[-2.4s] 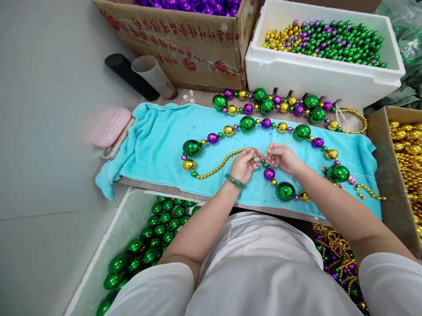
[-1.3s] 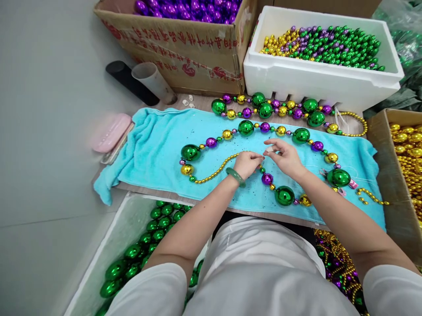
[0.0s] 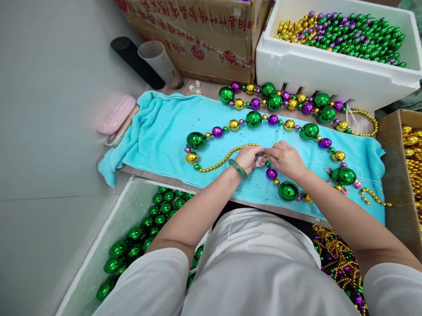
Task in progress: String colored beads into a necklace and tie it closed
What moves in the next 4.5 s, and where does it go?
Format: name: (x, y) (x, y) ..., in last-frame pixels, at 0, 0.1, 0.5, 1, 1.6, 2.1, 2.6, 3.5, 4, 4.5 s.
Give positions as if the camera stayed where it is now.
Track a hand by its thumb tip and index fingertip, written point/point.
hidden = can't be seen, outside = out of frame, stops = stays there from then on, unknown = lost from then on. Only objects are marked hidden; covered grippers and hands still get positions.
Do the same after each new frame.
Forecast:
green, purple and gold bead necklace: (267, 142) (267, 143) (270, 142) (272, 142) (270, 145) (272, 142) (269, 144) (271, 151) (299, 147) outside
left hand: (266, 151)/(266, 150) (267, 153)/(267, 145) (272, 158)/(274, 149) (271, 154)/(275, 149) (261, 153)/(261, 159) (267, 146)/(263, 151) (263, 151)/(262, 154) (272, 132)/(271, 137) (288, 93)/(289, 97) unknown
right hand: (267, 155)/(265, 156) (267, 158)/(267, 158) (271, 156)/(273, 156) (270, 154)/(272, 154) (280, 154)/(282, 154) (280, 157)/(276, 159) (282, 154)/(280, 156) (266, 144)/(268, 144) (310, 40)/(306, 58) unknown

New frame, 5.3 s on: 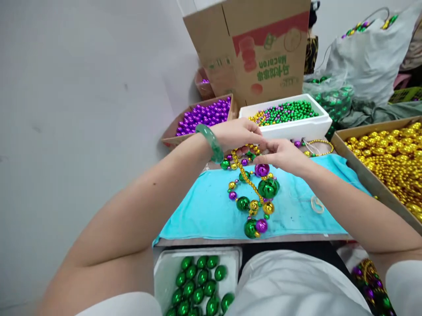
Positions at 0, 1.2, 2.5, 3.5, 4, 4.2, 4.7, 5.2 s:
green, purple and gold bead necklace: (255, 189) (275, 192) (273, 194) (273, 194) (273, 194) (272, 194) (273, 192) (274, 190)
left hand: (260, 138)/(255, 132) (290, 173)/(286, 175) (299, 172)/(297, 174) (301, 174)/(299, 176) (301, 174)/(299, 176) (300, 174)/(299, 177) (300, 180)/(301, 174) (299, 177)/(300, 170)
right hand: (252, 162)/(258, 159) (327, 190)/(327, 188) (304, 180)/(300, 181) (301, 181)/(299, 182) (301, 182)/(299, 182) (304, 182)/(303, 184) (332, 181)/(333, 181) (339, 188)/(342, 186)

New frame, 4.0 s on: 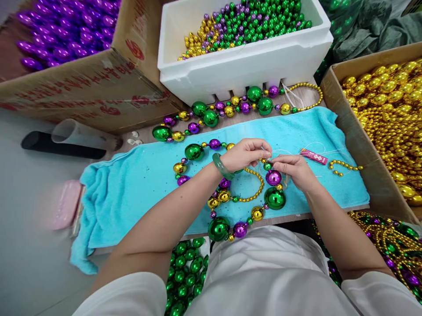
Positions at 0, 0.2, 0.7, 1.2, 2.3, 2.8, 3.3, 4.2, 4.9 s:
pink lighter: (314, 156) (314, 156) (309, 152) (313, 152) (295, 158) (289, 159) (284, 159) stops
left hand: (271, 154)/(269, 157) (271, 155)/(269, 157) (270, 166)/(273, 151) (268, 162)/(271, 145) (267, 168)/(268, 157) (272, 166)/(269, 161) stops
right hand: (271, 167)/(269, 165) (276, 167)/(274, 167) (312, 154)/(312, 151) (318, 160)/(321, 158) (289, 169)/(289, 162) (289, 148)/(283, 163) (278, 151)/(283, 161) (276, 152)/(284, 160) (276, 154)/(283, 159)

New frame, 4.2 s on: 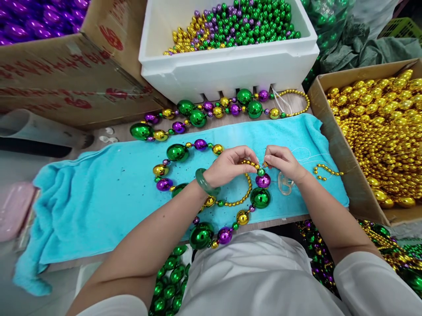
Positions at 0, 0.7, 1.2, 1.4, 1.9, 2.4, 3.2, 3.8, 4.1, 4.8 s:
green, purple and gold bead necklace: (212, 195) (213, 195) (215, 197) (214, 198) (212, 203) (205, 206) (206, 203) (208, 196) stops
pink lighter: (267, 163) (268, 163) (277, 149) (282, 154) (282, 154) (282, 154) (289, 144) (265, 160) (269, 163) (263, 165)
left hand: (260, 171)/(255, 164) (260, 171)/(257, 163) (250, 180)/(248, 173) (246, 184)/(245, 176) (248, 178)/(246, 174) (238, 181)/(239, 174) (237, 171)/(238, 165) (247, 167)/(247, 163) (249, 169)/(249, 161) (252, 169)/(249, 163)
right hand: (262, 157)/(271, 165) (263, 159)/(270, 164) (266, 151)/(275, 149) (265, 157)/(269, 148) (253, 183)/(253, 185) (257, 184)/(254, 179) (290, 144)/(284, 139) (265, 159)/(261, 165) (266, 155)/(269, 171) (259, 157)/(268, 170)

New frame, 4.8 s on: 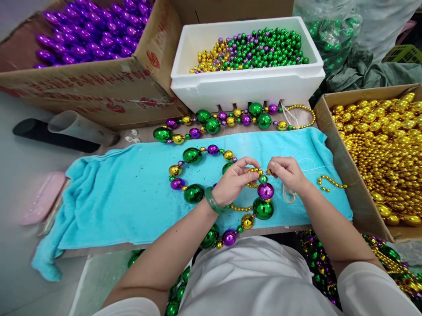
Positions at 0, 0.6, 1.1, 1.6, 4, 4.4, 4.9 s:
green, purple and gold bead necklace: (223, 193) (224, 194) (222, 198) (221, 203) hidden outside hidden
pink lighter: (271, 171) (271, 171) (285, 162) stops
left hand: (261, 174)/(258, 168) (261, 174)/(258, 168) (255, 177)/(254, 170) (252, 186)/(253, 171) (312, 242)/(307, 235) (312, 242)/(305, 233) outside
right hand: (268, 163)/(275, 176) (267, 166)/(274, 177) (273, 162)/(276, 157) (253, 189)/(254, 170) unknown

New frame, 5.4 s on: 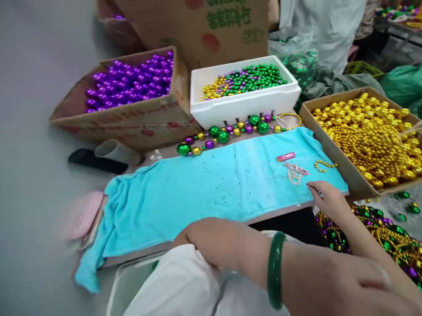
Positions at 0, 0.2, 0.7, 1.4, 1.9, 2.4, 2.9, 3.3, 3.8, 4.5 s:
small scissors with wrapped handles: (295, 172) (295, 172) (293, 170) (306, 171) (301, 172) stops
white thread offcut: hidden hidden hidden hidden (268, 162) (260, 157) (259, 161) (264, 148) hidden hidden
right hand: (310, 189)/(304, 186) (285, 170)/(283, 171) (296, 167)/(298, 168) (308, 166)/(307, 168) (273, 162)/(271, 163) (262, 159)/(262, 159) (263, 159)/(261, 161) (267, 151)/(266, 153) (324, 219)/(321, 221) (307, 148)/(303, 150)

